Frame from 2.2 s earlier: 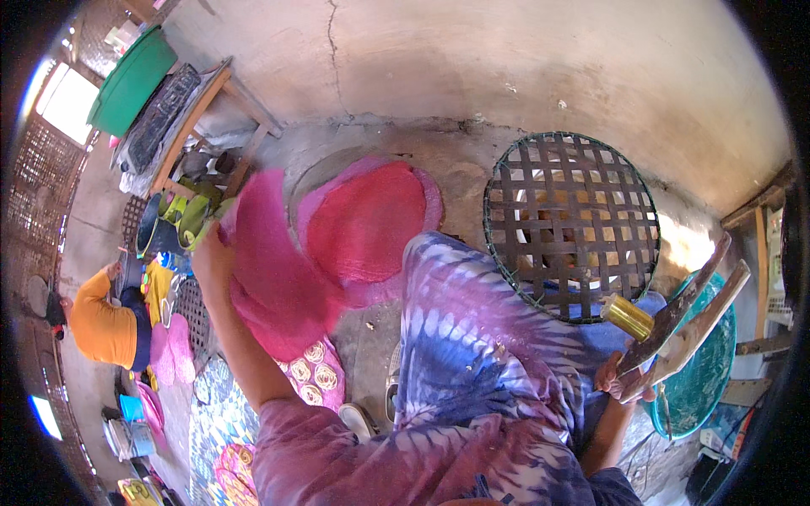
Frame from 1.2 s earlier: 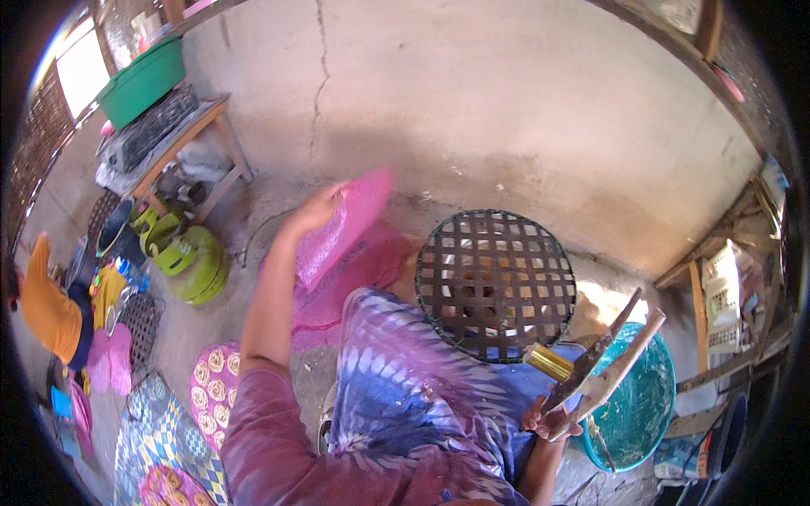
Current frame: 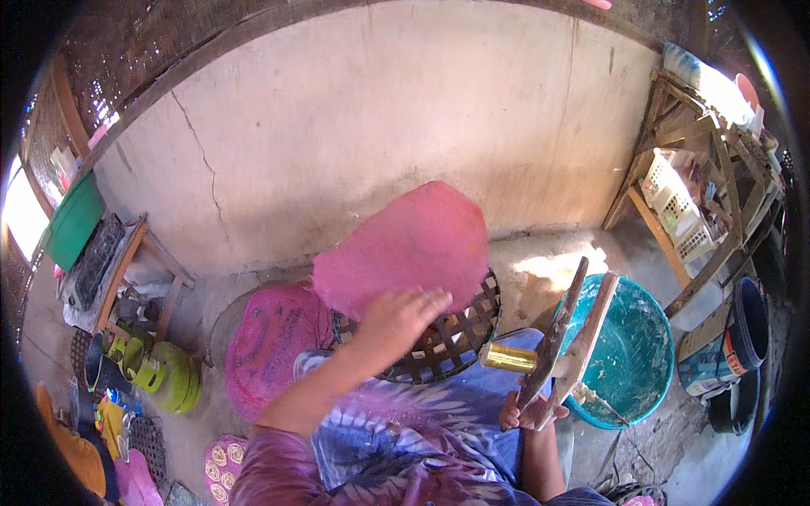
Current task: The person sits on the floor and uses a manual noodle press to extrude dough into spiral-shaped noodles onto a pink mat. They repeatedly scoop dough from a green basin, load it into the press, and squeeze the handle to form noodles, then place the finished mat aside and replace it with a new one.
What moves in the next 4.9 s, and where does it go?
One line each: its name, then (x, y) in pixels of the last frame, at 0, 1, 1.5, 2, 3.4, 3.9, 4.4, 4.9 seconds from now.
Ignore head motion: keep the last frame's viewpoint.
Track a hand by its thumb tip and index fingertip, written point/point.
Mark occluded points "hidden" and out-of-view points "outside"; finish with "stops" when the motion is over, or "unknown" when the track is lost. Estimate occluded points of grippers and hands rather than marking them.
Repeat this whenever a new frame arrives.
round pink mesh mat: (405, 250) (415, 288) (390, 225) (418, 305) (427, 305) stops
dark press handle with brass cylinder: (547, 354) (545, 357) (550, 354) (547, 351) (426, 380) (422, 320) (414, 320) (452, 321)
pale wooden press plunger: (580, 350) (578, 350) (581, 352) (579, 349) (465, 345) (433, 297) (424, 294) (469, 300)
left hand: (420, 312)/(444, 291) (416, 335)/(431, 318) (312, 187)/(320, 181) (353, 262)/(350, 255) (355, 260)/(417, 242) (339, 243)/(357, 247) (330, 230)/(349, 238) (407, 257)/(424, 257)
right hand: (571, 411)/(518, 379) (573, 414)/(518, 381) (575, 414)/(520, 381) (574, 411)/(519, 380) (534, 415)/(469, 420) (467, 308)/(475, 350) (468, 310)/(482, 355) (509, 324)/(507, 356)

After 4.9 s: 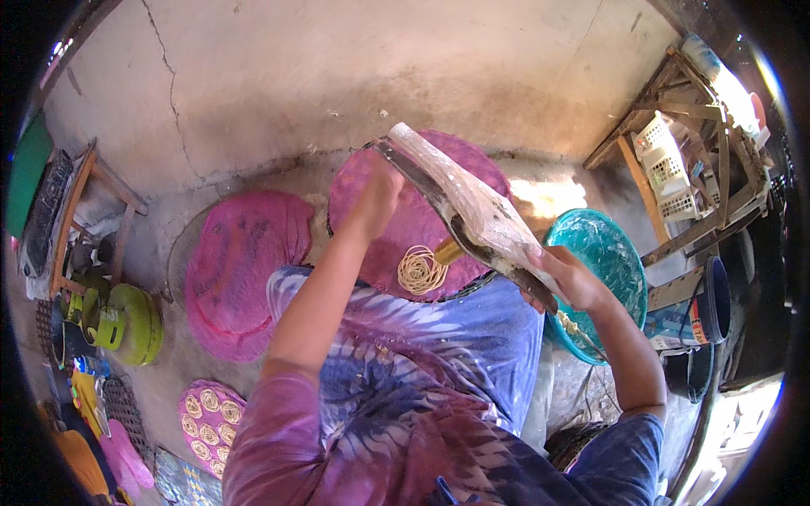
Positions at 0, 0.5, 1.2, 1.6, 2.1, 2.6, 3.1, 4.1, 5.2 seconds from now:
dark press handle with brass cylinder: (463, 235) (474, 229) (522, 221) (529, 226) (489, 230) (488, 221) (500, 224) (548, 252) (563, 277)
pale wooden press plunger: (483, 213) (493, 208) (556, 211) (561, 217) (505, 207) (500, 201) (515, 209) (572, 251) (584, 270)
left hand: (413, 158)/(426, 161) (439, 242)/(440, 228) (405, 274)/(416, 271) (420, 257)/(433, 219) (391, 114)/(426, 129) (387, 111)/(408, 131) (419, 113)/(446, 127) (443, 266)/(435, 249) (333, 239)/(324, 243)
right hand: (531, 244)/(518, 278) (534, 248)/(518, 270) (586, 270)/(554, 286) (590, 274)/(556, 290) (549, 224)/(533, 274) (540, 213)/(544, 262) (556, 230)/(548, 266) (583, 290)/(541, 302) (569, 310)/(538, 318)

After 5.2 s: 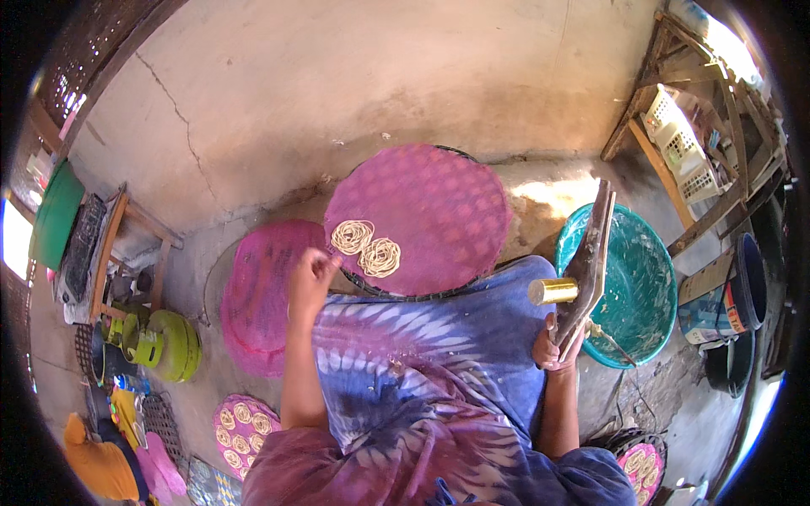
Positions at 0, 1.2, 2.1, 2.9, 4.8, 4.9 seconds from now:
dark press handle with brass cylinder: (576, 278) (557, 279) (435, 242) (439, 249) (383, 326) (374, 331)
pale wooden press plunger: (597, 268) (578, 264) (438, 217) (441, 226) (392, 393) (405, 364)
left hand: (341, 261)/(333, 264) (364, 178)/(366, 156) (325, 165)/(341, 178) (335, 166)/(344, 188) (460, 383)/(468, 357) (453, 383)/(461, 354)
right hand: (587, 313)/(551, 324) (584, 304)/(537, 323) (469, 207)/(500, 253) (507, 203)/(460, 250) (384, 412)/(356, 371) (400, 383)/(384, 342)

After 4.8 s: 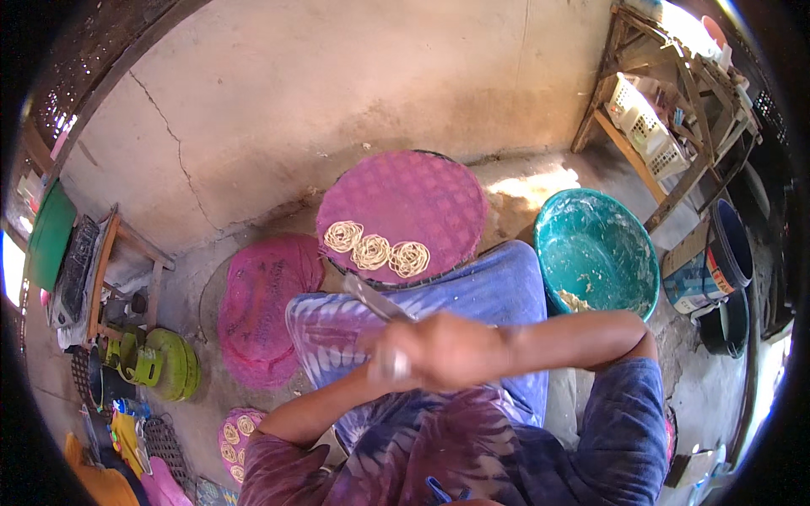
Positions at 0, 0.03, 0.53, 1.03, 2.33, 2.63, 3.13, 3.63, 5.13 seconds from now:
dark press handle with brass cylinder: (380, 310) (371, 317) (416, 295) (474, 223) (449, 292) (425, 290) (379, 284) (358, 273) (317, 275)
pale wooden press plunger: (395, 357) (404, 329) (534, 265) (533, 261) (338, 274) (314, 324) (283, 333) (353, 330) (478, 335)
dough-covered stick spatula: (577, 304) (577, 304) (577, 304) (573, 308) (610, 289) (508, 271) (475, 300) (371, 218) (587, 314)
lump of yellow dough: hidden hidden hidden (558, 307) (574, 290) (451, 291) (395, 285) (362, 266) (310, 279)
left hand: (458, 357)/(462, 332) (451, 360)/(455, 332) (437, 288)/(431, 258) (507, 226)/(492, 207) (446, 278)/(450, 249) (429, 300)/(424, 261) (387, 293)/(367, 258) (369, 273)/(345, 248) (362, 276)/(353, 252)
right hand: (389, 378)/(361, 338) (402, 349)/(384, 310) (605, 242)/(586, 229) (591, 316)/(592, 316) (662, 280)/(649, 268) (536, 292)/(508, 268) (528, 318)/(498, 288) (470, 285)/(442, 238) (515, 302)/(454, 325)

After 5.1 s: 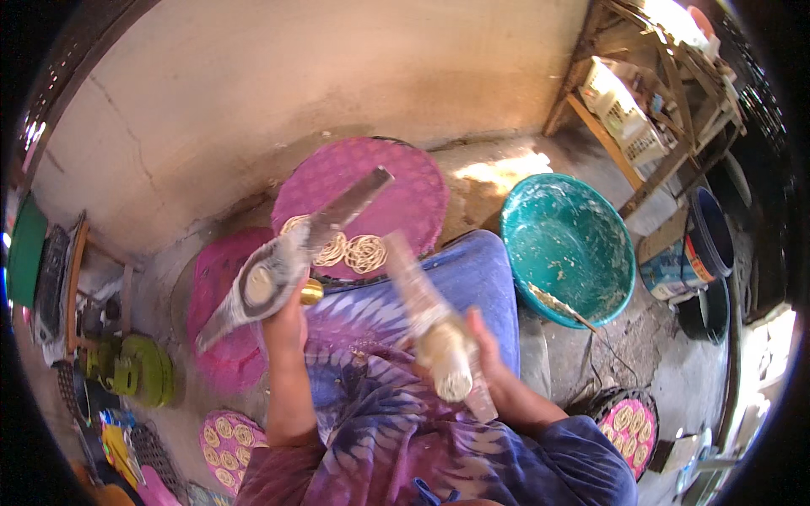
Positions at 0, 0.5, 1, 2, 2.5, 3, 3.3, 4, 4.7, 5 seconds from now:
dark press handle with brass cylinder: (268, 278) (379, 370) (303, 392) (306, 394) (311, 368) (397, 352) (391, 221) (372, 211) (397, 212) (399, 213)
pale wooden press plunger: (439, 335) (388, 343) (392, 387) (385, 392) (393, 383) (449, 284) (435, 172) (383, 176) (419, 186) (424, 188)
spiral noodle nest: (366, 253) (366, 253) (367, 255) (422, 253) (539, 288) hidden hidden hidden hidden hidden
left hand: (313, 278)/(305, 252) (411, 394)/(420, 352) (384, 412)/(389, 384) (386, 414)/(390, 380) (378, 409)/(383, 373) (290, 227)/(377, 177) (286, 91)/(356, 77) (265, 155)/(286, 140) (323, 161)/(351, 164) (369, 204)/(384, 218)
right hand: (477, 300)/(415, 324) (418, 406)/(417, 313) (383, 246)/(359, 230) (429, 256)/(423, 242) (535, 278)/(532, 266) (515, 329)/(445, 385) (499, 187)/(443, 261) (413, 178)/(431, 222) (461, 203)/(452, 240) (467, 208)/(454, 244)

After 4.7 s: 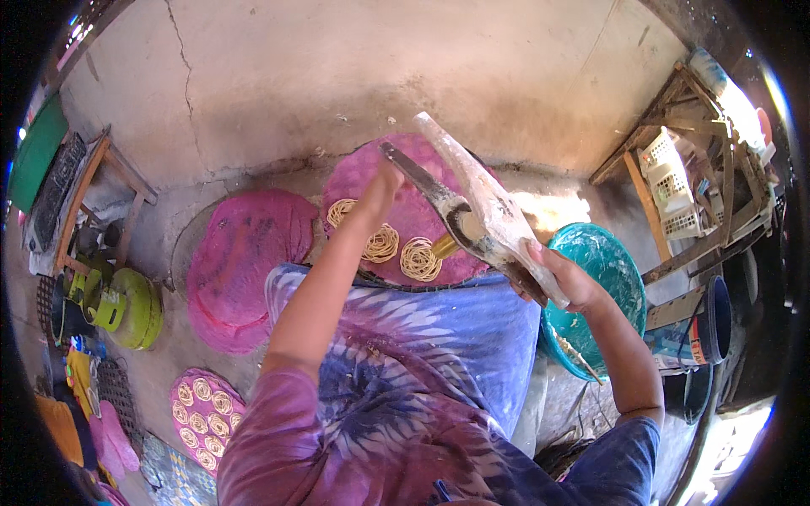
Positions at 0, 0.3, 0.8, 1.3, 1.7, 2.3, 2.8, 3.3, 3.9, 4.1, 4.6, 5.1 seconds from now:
dark press handle with brass cylinder: (464, 228) (466, 229) (491, 212) (492, 210) (477, 214) (497, 215) (507, 211) (519, 198) (468, 197) (451, 195) (448, 184) (459, 187)
pale wooden press plunger: (494, 209) (498, 212) (523, 203) (528, 188) (497, 191) (516, 197) (530, 200) (542, 189) (500, 178) (468, 176) (456, 163) (471, 169)
left hand: (398, 150)/(422, 162) (432, 208)/(436, 224) (428, 248)/(426, 218) (410, 87)/(464, 88) (385, 113)/(417, 109) (417, 114)/(441, 117) (480, 187)/(481, 210) (473, 206)/(471, 199) (364, 80)/(422, 82) (360, 102)/(396, 106) (354, 109)/(376, 108) (367, 107)/(407, 102)
right hand: (533, 239)/(508, 269) (537, 246)/(508, 274) (554, 243)/(524, 268) (567, 218)/(531, 256) (542, 208)/(533, 261) (557, 224)/(551, 265) (564, 230)/(548, 260) (573, 223)/(555, 255) (544, 206)/(519, 242) (503, 182)/(492, 223) (491, 169)/(497, 207) (510, 182)/(507, 220)

